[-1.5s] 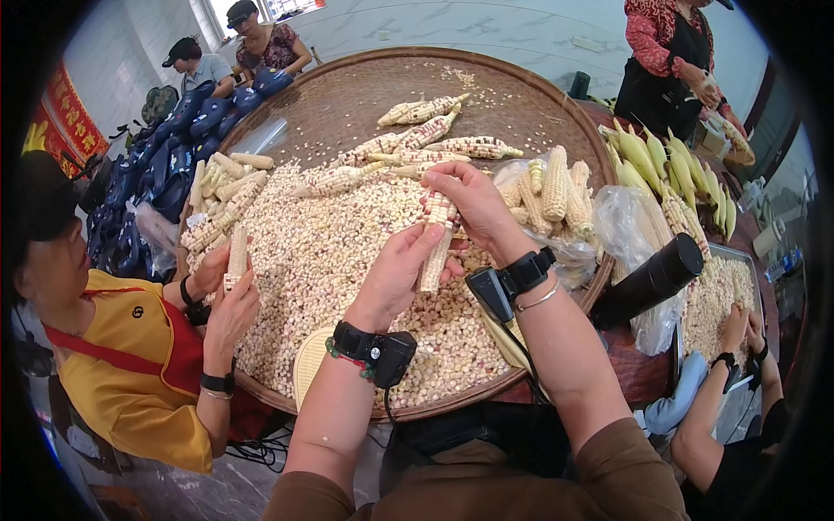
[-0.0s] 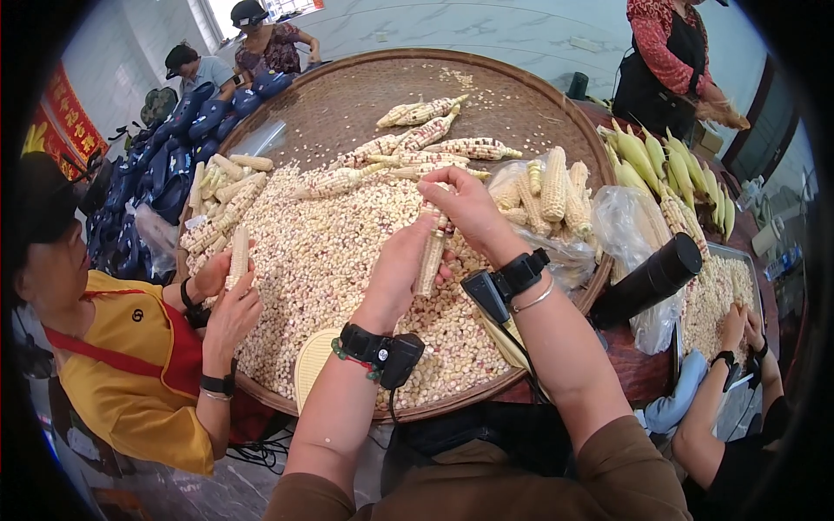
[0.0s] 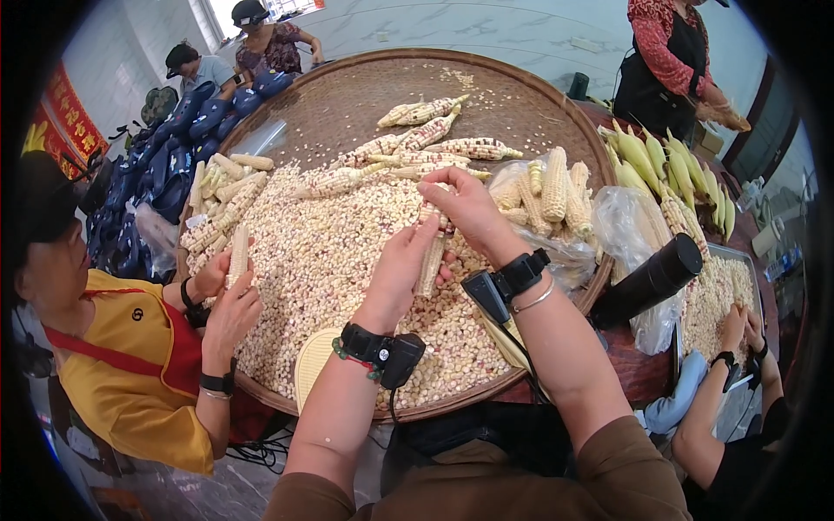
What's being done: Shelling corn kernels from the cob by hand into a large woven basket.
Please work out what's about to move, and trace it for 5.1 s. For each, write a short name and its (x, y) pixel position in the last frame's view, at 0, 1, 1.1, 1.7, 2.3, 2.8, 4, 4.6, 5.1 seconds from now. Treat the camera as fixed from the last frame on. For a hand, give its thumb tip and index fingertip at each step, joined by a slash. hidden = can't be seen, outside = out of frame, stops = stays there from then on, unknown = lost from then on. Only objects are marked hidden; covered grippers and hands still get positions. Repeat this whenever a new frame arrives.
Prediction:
left hand: (428, 217)/(445, 236) (422, 216)/(441, 237) (420, 216)/(441, 238) (415, 222)/(441, 236) (412, 215)/(444, 234) (408, 213)/(442, 227) (407, 213)/(440, 223) (412, 215)/(440, 224) (411, 224)/(436, 229)

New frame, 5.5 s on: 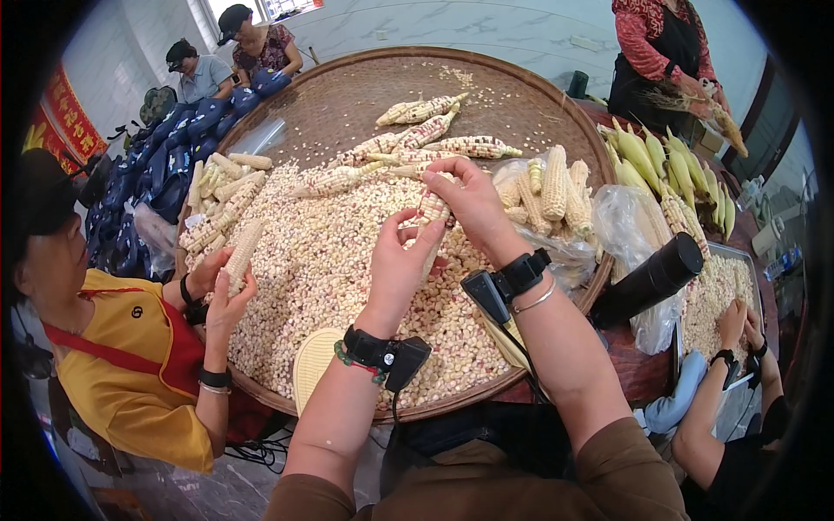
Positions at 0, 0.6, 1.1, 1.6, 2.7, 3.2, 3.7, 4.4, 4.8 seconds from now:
left hand: (433, 222)/(421, 218) (426, 221)/(413, 217) (427, 228)/(416, 224) (424, 228)/(415, 228) (417, 221)/(412, 217) (423, 224)/(418, 218) (415, 221)/(411, 227) (403, 217)/(409, 217) (416, 223)/(418, 224)

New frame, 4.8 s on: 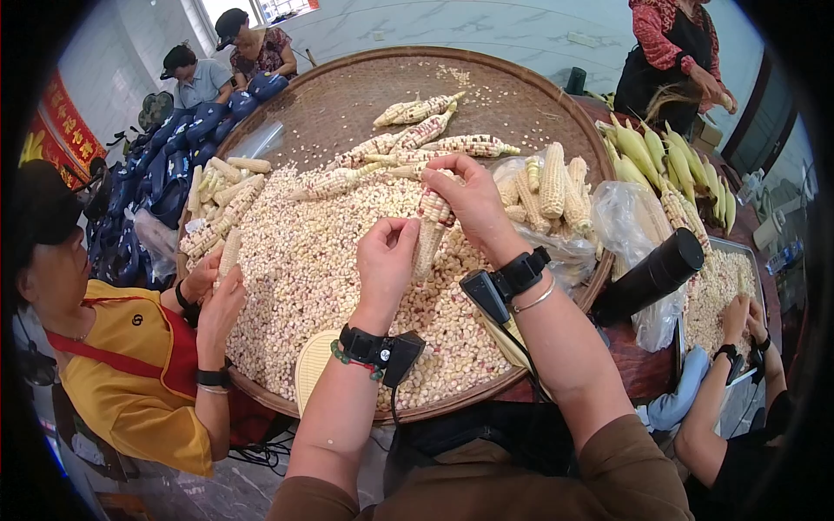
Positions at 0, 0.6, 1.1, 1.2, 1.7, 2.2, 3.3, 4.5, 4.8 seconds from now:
left hand: (414, 224)/(416, 224) (414, 220)/(412, 217) (432, 224)/(435, 220) (430, 224)/(436, 221) (423, 219)/(439, 228) (424, 221)/(443, 225) (414, 215)/(438, 229) (420, 219)/(440, 231) (422, 220)/(445, 227)

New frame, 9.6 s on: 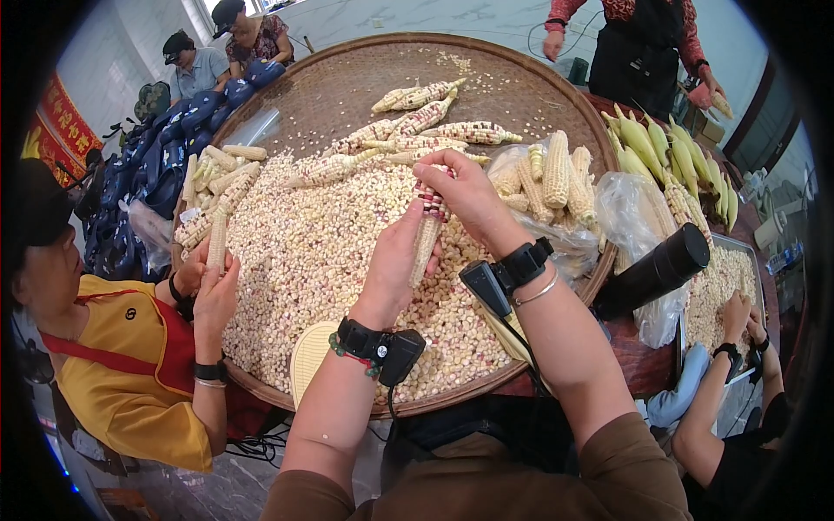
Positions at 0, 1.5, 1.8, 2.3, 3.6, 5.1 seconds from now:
left hand: (412, 202)/(441, 223) (411, 202)/(439, 224) (409, 202)/(436, 220) (414, 199)/(439, 221) (429, 207)/(441, 219) (419, 204)/(436, 220)

